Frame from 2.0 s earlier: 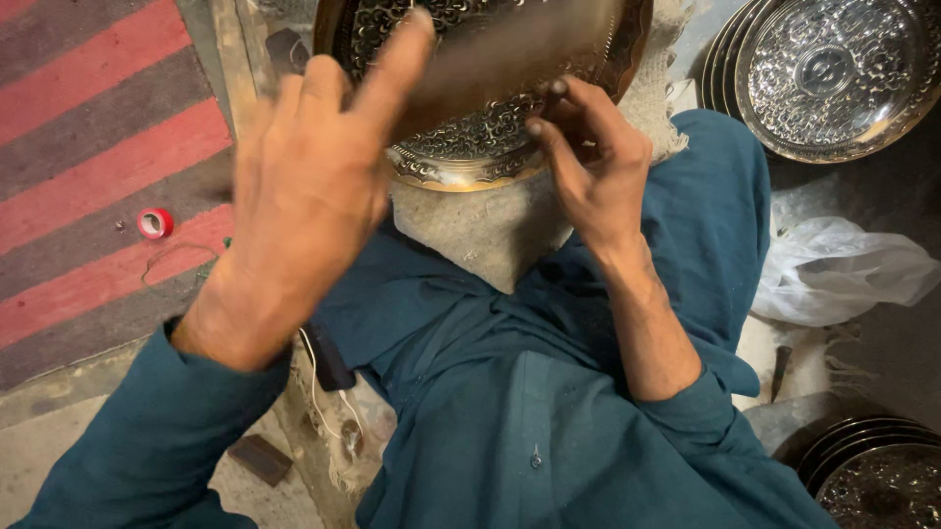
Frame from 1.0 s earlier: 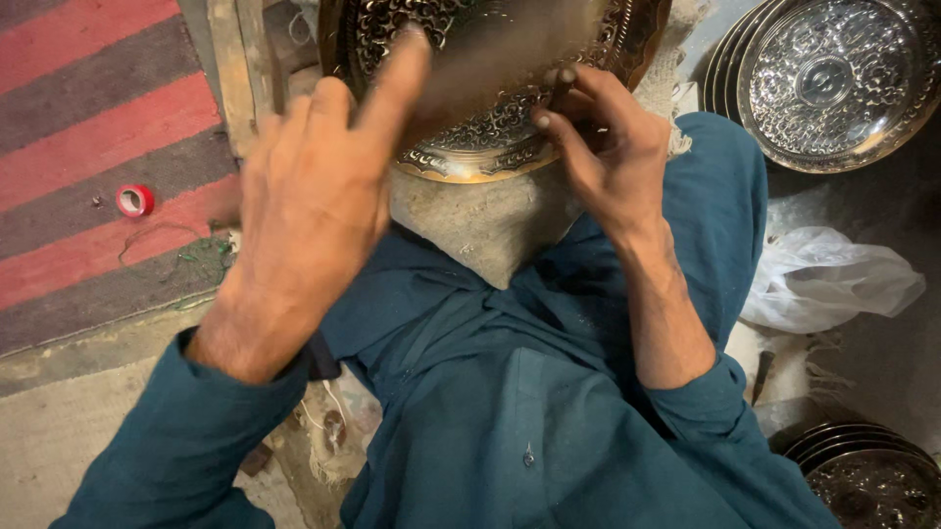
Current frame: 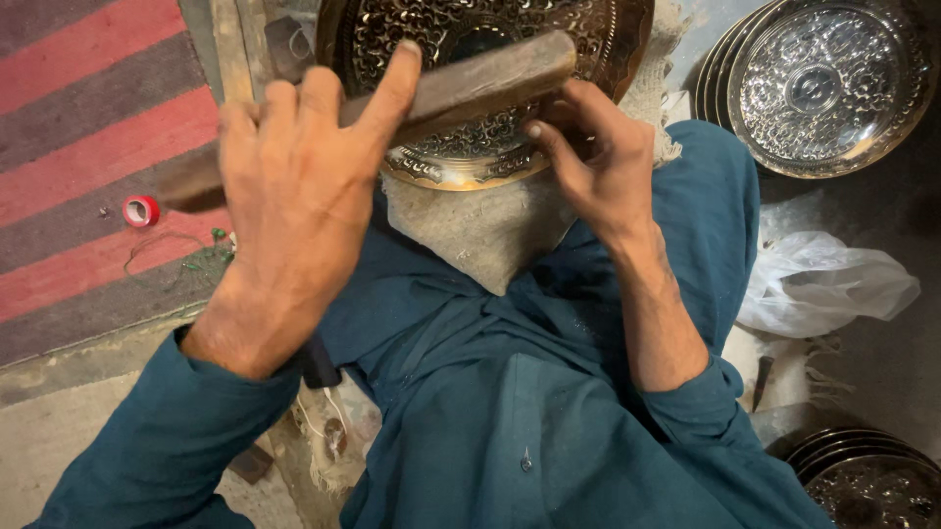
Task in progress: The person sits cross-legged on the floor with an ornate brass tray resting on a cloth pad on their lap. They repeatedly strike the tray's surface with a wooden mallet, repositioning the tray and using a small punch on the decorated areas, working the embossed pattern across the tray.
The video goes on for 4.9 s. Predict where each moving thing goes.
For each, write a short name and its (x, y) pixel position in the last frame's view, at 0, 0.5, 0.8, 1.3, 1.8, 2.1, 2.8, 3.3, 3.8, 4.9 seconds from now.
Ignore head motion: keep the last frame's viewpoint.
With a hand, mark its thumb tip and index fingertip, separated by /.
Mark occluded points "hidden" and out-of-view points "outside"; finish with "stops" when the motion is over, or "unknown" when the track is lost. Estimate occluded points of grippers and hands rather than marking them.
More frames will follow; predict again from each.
wooden mallet stick: (375, 121) (413, 85) (410, 94) (410, 109) (409, 81) (394, 118) (425, 80) (382, 112) (372, 115) (389, 122)
small metal punch with red tape: (541, 112) (541, 100) (545, 98) (557, 92) (554, 96) (552, 95) (549, 95) hidden hidden hidden
left hand: (352, 135)/(401, 36) (350, 136)/(405, 30) (346, 127)/(404, 26) (363, 174)/(391, 62) (373, 150)/(404, 37) (367, 137)/(425, 33) (369, 127)/(415, 26) (353, 130)/(413, 24) (351, 123)/(405, 23) (363, 143)/(408, 47)
right hand: (536, 124)/(543, 83) (536, 127)/(543, 81) (536, 123)/(547, 79) (548, 117)/(566, 64) (543, 120)/(559, 71) (541, 120)/(555, 74) stops

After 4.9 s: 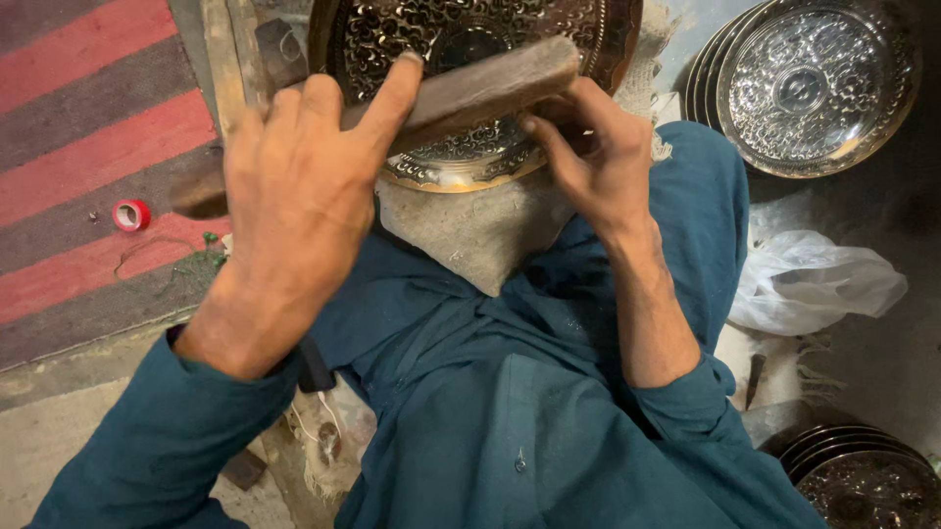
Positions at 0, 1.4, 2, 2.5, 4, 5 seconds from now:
wooden mallet stick: (382, 123) (374, 128) (410, 119) (407, 108) (390, 122) (410, 339)
small metal punch with red tape: hidden (538, 104) (549, 91) (548, 90) (547, 100) (714, 105)
left hand: (356, 144)/(401, 48) (340, 146)/(390, 47) (364, 182)/(389, 62) (358, 157)/(399, 47) (352, 155)/(397, 47) (404, 363)/(430, 306)
right hand: (529, 121)/(540, 80) (531, 119)/(540, 82) (544, 113)/(553, 67) (538, 114)/(551, 69) (539, 116)/(545, 68) (719, 85)/(720, 86)

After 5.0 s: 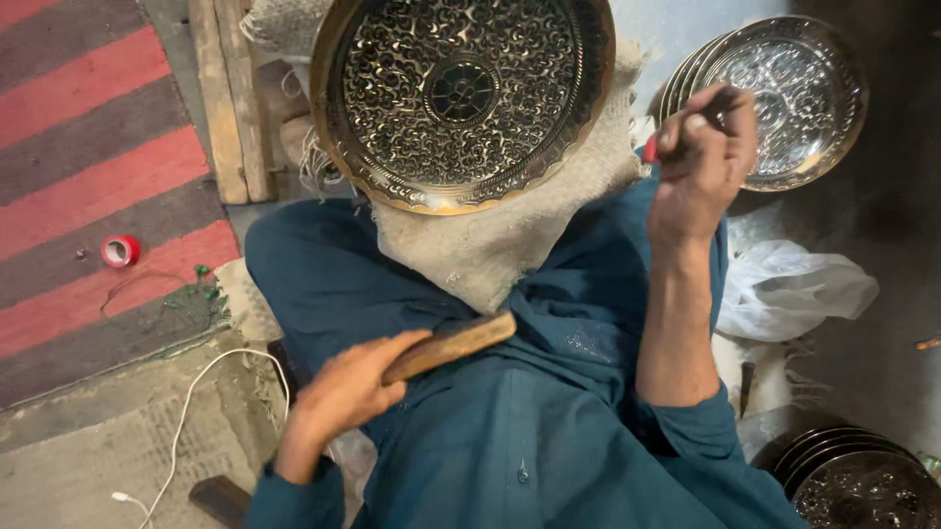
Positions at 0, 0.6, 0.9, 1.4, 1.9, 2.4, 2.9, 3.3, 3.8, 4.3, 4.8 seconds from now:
wooden mallet stick: (409, 361) (415, 382) (415, 382) (415, 382) (415, 382) (444, 346) (442, 345) (425, 340) (311, 314) (368, 236) (367, 151)
small metal punch with red tape: (688, 126) (637, 64) (622, 110) (612, 157) (702, 181) (717, 253) (734, 207) (597, 165) (514, 147) (500, 152) (496, 160)
left hand: (403, 386)/(427, 328) (345, 122)/(325, 76) (332, 88)/(325, 32) (329, 113)/(302, 50) (401, 332)/(392, 328) (440, 380)/(448, 325) (437, 378)/(452, 323) (434, 357)/(424, 310) (369, 295)/(333, 276) (386, 281)/(364, 221) (353, 227)/(381, 124)
right hand: (691, 108)/(692, 109) (610, 40)/(613, 61) (596, 77)/(600, 89) (578, 152)/(606, 145) (680, 158)/(688, 190) (695, 243)/(711, 250) (720, 209)/(720, 195) (588, 165)/(600, 141) (502, 162)/(509, 135) (495, 172)/(502, 130) (496, 166)/(502, 129)

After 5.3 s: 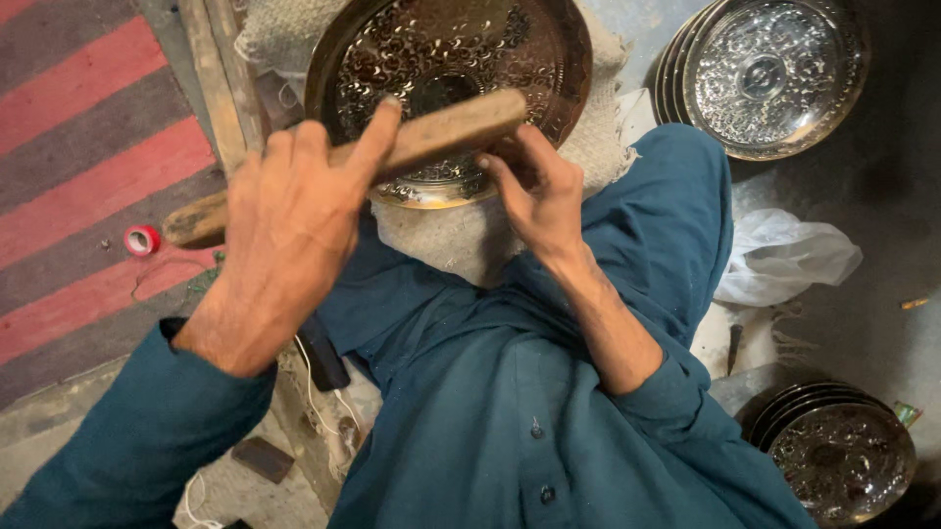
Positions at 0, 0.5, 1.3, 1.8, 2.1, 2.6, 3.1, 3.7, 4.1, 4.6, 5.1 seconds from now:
wooden mallet stick: (350, 165) (367, 146) (353, 151) (346, 157) (351, 163) (376, 171) (360, 162) (360, 166) (353, 169) (385, 150) (395, 141)
left hand: (352, 188)/(389, 93) (344, 172)/(386, 85) (338, 168)/(381, 81) (332, 181)/(373, 85) (337, 160)/(391, 84) (358, 226)/(371, 119) (345, 190)/(380, 102) (339, 179)/(382, 91) (335, 174)/(376, 96) (330, 170)/(382, 94) (339, 180)/(379, 90)

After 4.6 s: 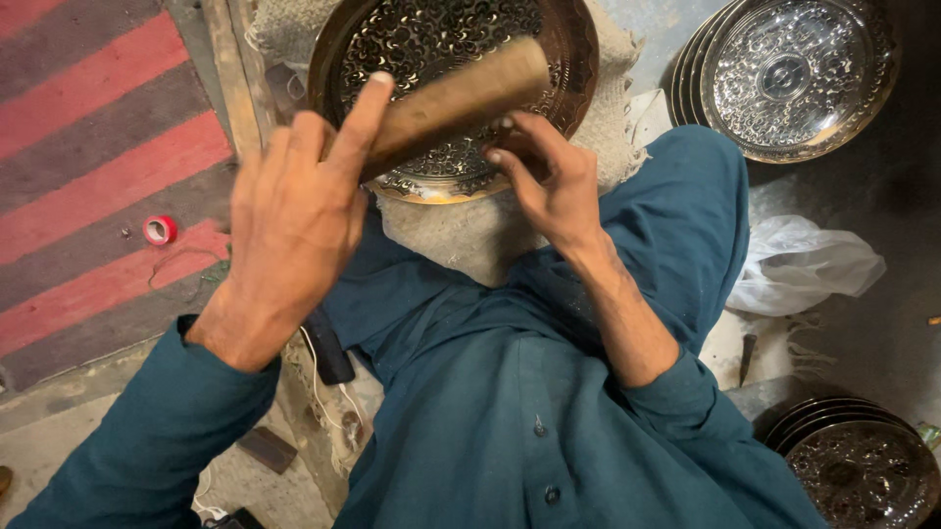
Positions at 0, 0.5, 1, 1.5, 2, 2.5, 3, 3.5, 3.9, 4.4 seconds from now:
wooden mallet stick: (382, 141) (388, 131) (372, 150) (386, 137) (393, 136) (352, 159) (369, 137) (359, 147) (362, 150) (390, 137)
small metal punch with red tape: (500, 135) (505, 131) (515, 128) (512, 131) (509, 130) (511, 138) (507, 131) (512, 133) (520, 125) (512, 128)
left hand: (335, 163)/(386, 87) (343, 173)/(383, 83) (335, 198)/(364, 106) (356, 190)/(370, 92) (342, 176)/(382, 91) (342, 175)/(374, 87) (338, 164)/(374, 81) (340, 166)/(374, 82) (333, 188)/(362, 96) (357, 200)/(359, 100)
right hand: (498, 155)/(506, 124) (499, 151)/(509, 123) (509, 146)/(516, 110) (509, 148)/(517, 112) (506, 148)/(514, 113) (505, 150)/(513, 117) (503, 149)/(510, 112) (507, 148)/(513, 119) (510, 145)/(515, 111) (510, 147)/(514, 106)

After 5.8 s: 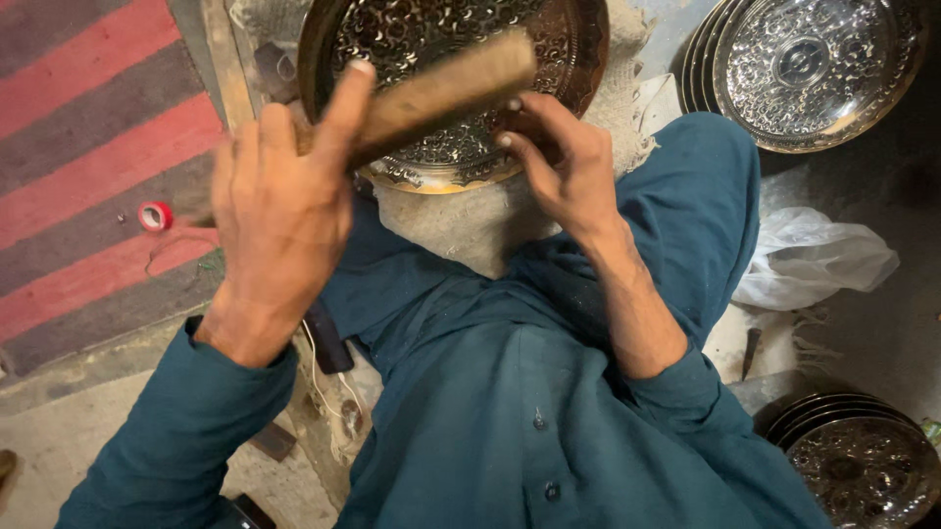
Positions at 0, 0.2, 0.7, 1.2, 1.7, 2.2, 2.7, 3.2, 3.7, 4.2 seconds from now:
wooden mallet stick: (360, 129) (355, 140) (338, 149) (390, 144) (392, 108) (360, 149) (386, 125) (360, 146) (363, 140) (347, 148)
left hand: (332, 165)/(357, 75) (332, 170)/(356, 76) (317, 162)/(348, 78) (359, 207)/(369, 107) (352, 192)/(364, 88) (333, 163)/(374, 84) (339, 168)/(369, 89) (338, 160)/(367, 80) (334, 170)/(359, 77) (321, 165)/(359, 80)

